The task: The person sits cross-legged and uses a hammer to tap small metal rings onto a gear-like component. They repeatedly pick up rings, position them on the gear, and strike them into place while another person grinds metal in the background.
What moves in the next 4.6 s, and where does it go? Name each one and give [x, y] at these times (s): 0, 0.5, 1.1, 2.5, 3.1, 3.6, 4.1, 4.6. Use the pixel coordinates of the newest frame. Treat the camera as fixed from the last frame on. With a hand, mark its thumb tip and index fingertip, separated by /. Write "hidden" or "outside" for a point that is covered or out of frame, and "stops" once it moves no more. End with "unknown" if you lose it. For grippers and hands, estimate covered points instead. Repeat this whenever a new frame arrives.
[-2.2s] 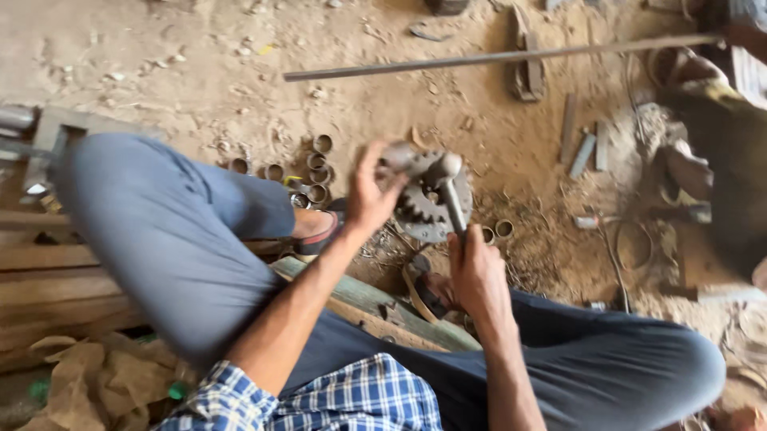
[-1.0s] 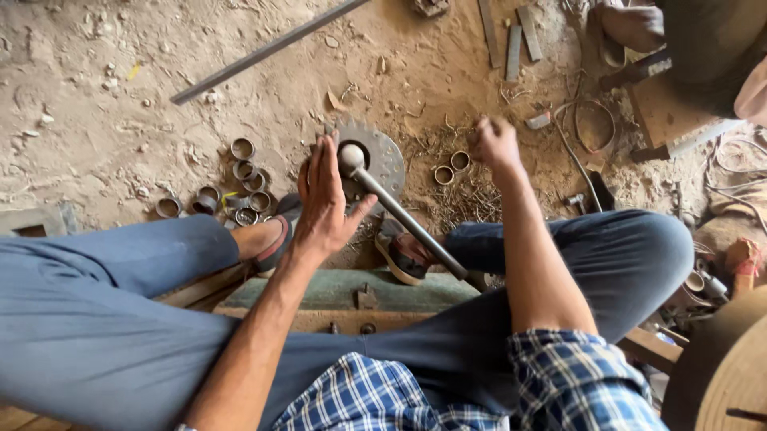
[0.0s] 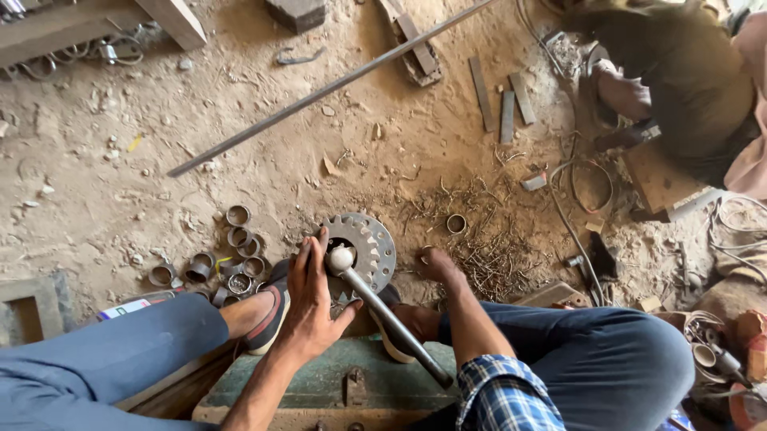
short steel ring: [427, 255] [425, 252] [446, 225] [347, 284] [351, 283] [338, 272] [317, 286] [307, 299]
left hand: [359, 307]/[310, 240] [335, 330]/[288, 264] [296, 323]/[281, 286] [316, 368]/[313, 296] [322, 355]/[327, 310] [316, 337]/[310, 281] [313, 345]/[306, 288] [311, 346]/[303, 291]
right hand: [416, 265]/[413, 259] [417, 259]/[422, 236] [431, 271]/[452, 259] [341, 346]/[341, 334] [339, 344]/[347, 338] [351, 332]/[350, 302] [329, 345]/[332, 334] [329, 362]/[350, 332]

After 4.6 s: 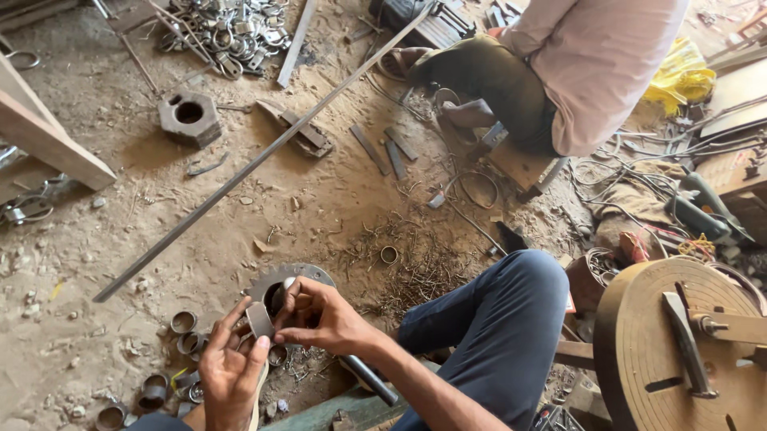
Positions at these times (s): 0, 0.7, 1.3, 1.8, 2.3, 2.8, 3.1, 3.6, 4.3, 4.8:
short steel ring: [259, 321] [263, 322] [264, 328] [249, 327] [258, 320] [251, 318] [252, 317] [263, 325] [246, 311] [257, 316]
left hand: [264, 339]/[247, 298] [274, 339]/[247, 308] [267, 342]/[255, 309] [259, 343]/[229, 317] [261, 336]/[255, 310] [267, 329]/[250, 300] [263, 330]/[254, 303] [265, 328]/[273, 316] [254, 328]/[242, 309] [257, 331]/[264, 303]
right hand: [279, 335]/[291, 309] [288, 330]/[292, 297] [285, 343]/[278, 318] [277, 338]/[275, 299] [282, 350]/[268, 315] [274, 339]/[272, 308] [273, 345]/[274, 332] [271, 356]/[284, 341] [263, 338]/[276, 329] [267, 346]/[278, 335]

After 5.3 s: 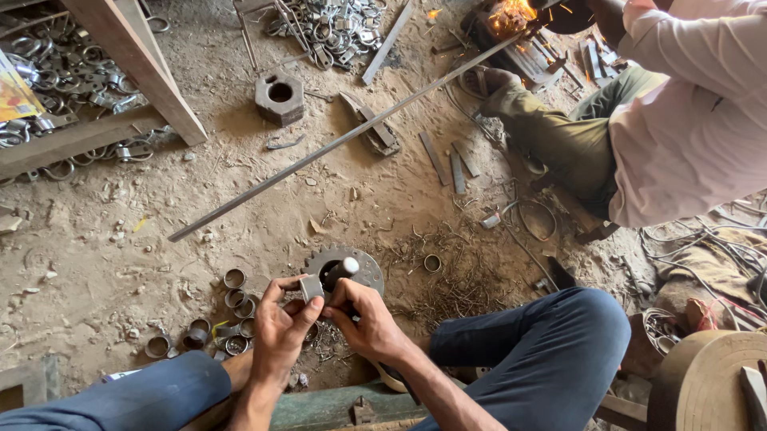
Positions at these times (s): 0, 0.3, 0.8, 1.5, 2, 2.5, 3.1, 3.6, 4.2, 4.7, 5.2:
left hand: [321, 303]/[310, 285] [319, 303]/[311, 280] [312, 298]/[312, 284] [311, 311]/[310, 279] [313, 301]/[296, 273] [317, 303]/[315, 279] [317, 298]/[298, 275] [311, 302]/[326, 280] [320, 303]/[311, 275] [314, 296]/[314, 281] [324, 306]/[324, 277]

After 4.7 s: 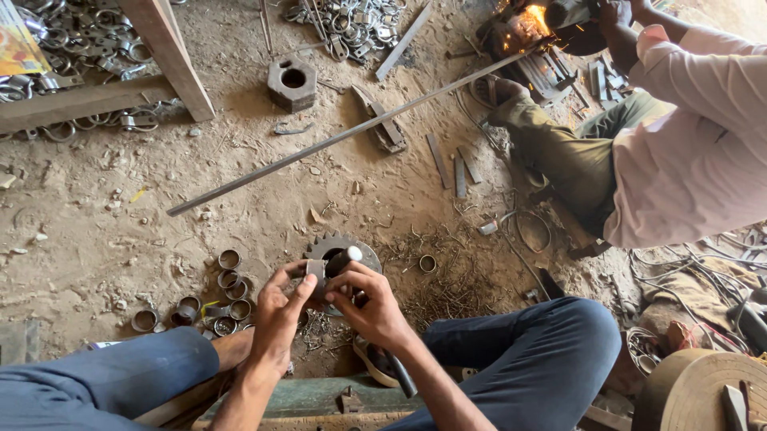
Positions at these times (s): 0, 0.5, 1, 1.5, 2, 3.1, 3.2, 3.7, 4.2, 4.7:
left hand: [313, 280]/[313, 266] [322, 291]/[324, 262] [322, 287]/[301, 258] [326, 290]/[316, 254] [329, 293]/[318, 254] [329, 290]/[318, 252] [329, 288]/[312, 249] [325, 293]/[323, 261] [313, 282]/[311, 262] [326, 291]/[319, 264]
right hand: [329, 297]/[330, 290] [332, 302]/[339, 294] [328, 291]/[338, 289] [336, 291]/[339, 285] [337, 290]/[345, 291] [334, 294]/[345, 293] [334, 293]/[343, 290] [335, 300]/[343, 296] [327, 295]/[328, 289] [335, 299]/[340, 292]

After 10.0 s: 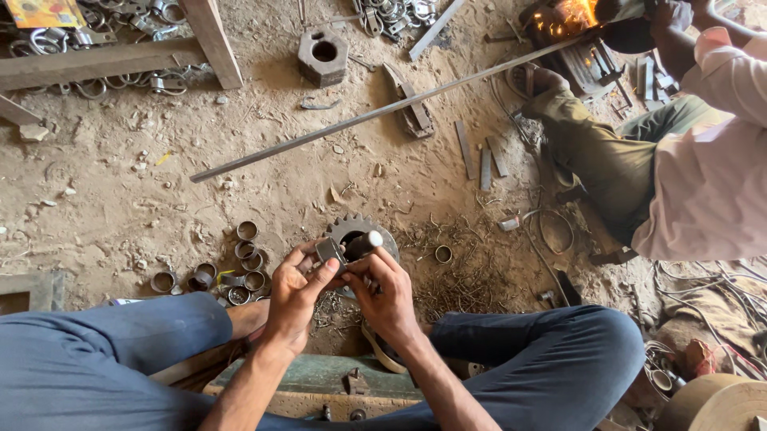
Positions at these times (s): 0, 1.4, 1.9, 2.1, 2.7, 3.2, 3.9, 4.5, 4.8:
short steel ring: [328, 253] [331, 252] [331, 252] [328, 253] [328, 254] [327, 251] [330, 256] [343, 258] [331, 257]
left hand: [334, 266]/[329, 243] [338, 266]/[329, 243] [337, 264]/[327, 244] [332, 260]/[326, 243] [339, 268]/[327, 248] [337, 262]/[326, 246] [338, 264]/[331, 245] [345, 273]/[346, 248] [345, 267]/[331, 240]

